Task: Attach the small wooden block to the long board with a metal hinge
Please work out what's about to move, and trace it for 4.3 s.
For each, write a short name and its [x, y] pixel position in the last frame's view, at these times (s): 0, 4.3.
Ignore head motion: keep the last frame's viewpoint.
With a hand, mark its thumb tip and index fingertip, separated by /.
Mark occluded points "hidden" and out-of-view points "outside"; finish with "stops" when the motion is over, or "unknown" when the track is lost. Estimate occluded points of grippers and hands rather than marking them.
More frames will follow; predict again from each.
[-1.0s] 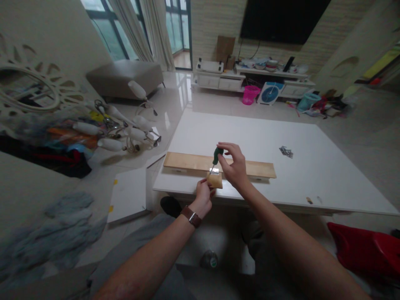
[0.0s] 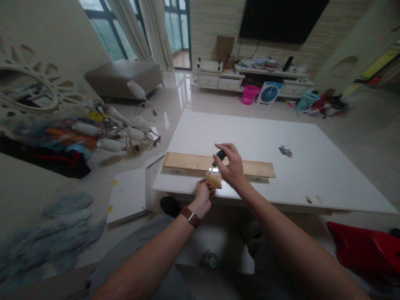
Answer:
left hand: [212, 184]/[208, 178] [236, 290]/[235, 289]
right hand: [214, 155]/[213, 146] [207, 229]/[198, 229]

